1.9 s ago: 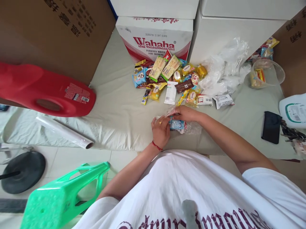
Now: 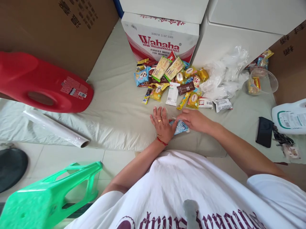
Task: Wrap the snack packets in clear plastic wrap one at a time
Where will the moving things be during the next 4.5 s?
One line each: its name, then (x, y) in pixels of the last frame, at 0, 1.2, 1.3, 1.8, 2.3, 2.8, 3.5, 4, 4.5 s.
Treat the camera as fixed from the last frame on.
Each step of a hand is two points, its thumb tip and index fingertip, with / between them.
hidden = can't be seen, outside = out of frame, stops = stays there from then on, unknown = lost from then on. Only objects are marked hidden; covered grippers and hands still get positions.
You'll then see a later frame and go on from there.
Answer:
blue snack packet bundle in clear wrap: (180, 127) (173, 126) (173, 125) (173, 124) (180, 123) (179, 124) (186, 126) (228, 97) (262, 72)
left hand: (178, 119)/(165, 108) (148, 136)/(148, 141) (144, 133)/(144, 138) (159, 130)/(155, 132) (174, 122)/(177, 123) (177, 125)/(171, 120) (179, 142)/(186, 133) (142, 139)/(143, 135) (143, 139)/(146, 136)
right hand: (182, 120)/(177, 121) (176, 132)/(171, 129) (176, 131)/(171, 129) (176, 131)/(171, 132) (188, 125)/(184, 123) (185, 126)/(184, 127) (185, 126)/(183, 122) unknown

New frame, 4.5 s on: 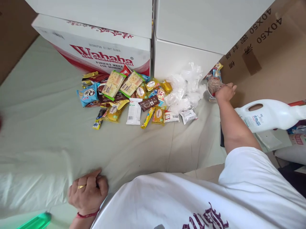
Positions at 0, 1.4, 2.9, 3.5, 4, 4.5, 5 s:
blue snack packet bundle in clear wrap: (215, 87) (216, 93) stops
clear plastic wrap sheet: hidden (155, 144) (152, 151) (144, 151) (137, 148) (137, 153) (152, 151)
left hand: (99, 178)/(102, 173) (123, 144)/(126, 147) (136, 148)/(147, 155) (140, 153)/(144, 151) (123, 156)/(123, 158) (126, 162)/(114, 156) (134, 152)/(131, 155)
right hand: (219, 79)/(213, 86) (158, 136)/(162, 137) unknown

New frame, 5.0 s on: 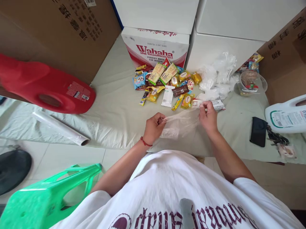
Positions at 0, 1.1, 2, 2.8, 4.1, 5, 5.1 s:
clear plastic wrap sheet: (181, 123) (169, 125) (173, 119) (175, 127) (169, 126) (170, 126) (168, 129)
left hand: (168, 119)/(165, 122) (155, 107)/(152, 113) (154, 119)/(156, 121) (157, 117)/(158, 119) (150, 120)/(145, 119) (161, 123)/(165, 120) (161, 126)/(166, 121)
right hand: (198, 105)/(200, 106) (169, 144)/(163, 138) (164, 139)/(160, 126) (165, 144)/(165, 129) (158, 147)/(150, 142) (159, 139)/(150, 138) (168, 128)/(164, 120)

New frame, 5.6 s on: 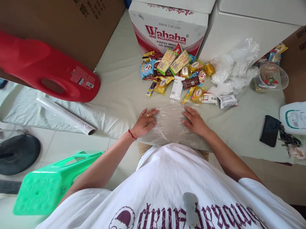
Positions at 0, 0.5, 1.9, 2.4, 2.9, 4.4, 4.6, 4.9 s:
clear plastic wrap sheet: (171, 125) (168, 123) (173, 122) (177, 122) (176, 123) (173, 120) stops
white snack packet: (177, 88) (177, 88) (177, 88) (177, 88) (177, 88) hidden (177, 84) (176, 100)
left hand: (154, 123)/(155, 127) (157, 126)/(159, 117) (160, 116)/(161, 116) (158, 125)/(161, 118) (156, 118)/(158, 112) (167, 112)/(163, 102) (166, 112)/(163, 101) (164, 111)/(163, 102)
right hand: (183, 120)/(182, 113) (177, 120)/(174, 113) (191, 127)/(181, 132) (165, 134)/(166, 133) (155, 140)/(158, 143) unknown

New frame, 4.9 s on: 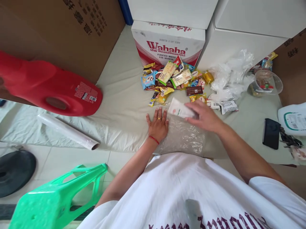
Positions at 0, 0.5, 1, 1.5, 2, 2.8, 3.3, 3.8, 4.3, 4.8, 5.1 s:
white snack packet: (181, 110) (180, 127) (177, 123) stops
brown snack packet: (195, 91) (195, 91) (195, 90) (195, 83) (177, 123) (173, 123) (174, 122) (175, 124) (175, 123) (179, 124) (179, 124)
left hand: (168, 120)/(166, 110) (165, 120)/(164, 111) (163, 120)/(164, 111) (164, 120)/(164, 111) (164, 120)/(164, 111) (163, 120)/(163, 111) (160, 120)/(160, 111) (157, 121)/(158, 112) stops
right hand: (186, 117)/(184, 104) (181, 131)/(177, 122) (198, 97)/(194, 93) (195, 88)/(199, 81) (178, 130)/(177, 117) (175, 128)/(172, 117) (174, 128)/(173, 117) (175, 129)/(171, 118) (173, 129)/(173, 118) (182, 100)/(180, 93) (181, 81)/(180, 78)

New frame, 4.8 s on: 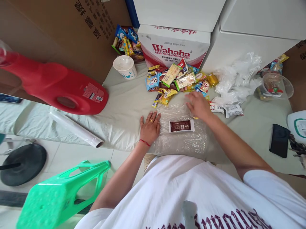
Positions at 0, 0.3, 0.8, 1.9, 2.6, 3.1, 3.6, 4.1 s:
clear plastic wrap sheet: (181, 130) (181, 130) (181, 130) (181, 130) (178, 119) (179, 120) (177, 123) (180, 125)
green-edged cracker packet: (185, 81) (184, 83) (181, 123) (181, 125) (181, 125) (183, 124) (179, 123) (179, 124)
left hand: (159, 123)/(161, 114) (158, 122)/(161, 114) (158, 122)/(161, 114) (155, 147)/(158, 148) (132, 111)/(135, 105) (178, 126)/(182, 123) (176, 129)/(178, 131) (166, 118)/(162, 115)
right hand: (184, 102)/(182, 95) (184, 83)/(184, 80) (180, 131)/(182, 117) (201, 146)/(198, 148) (201, 115)/(200, 115) (180, 109)/(180, 106) (185, 130)/(174, 123) (181, 138)/(173, 128)

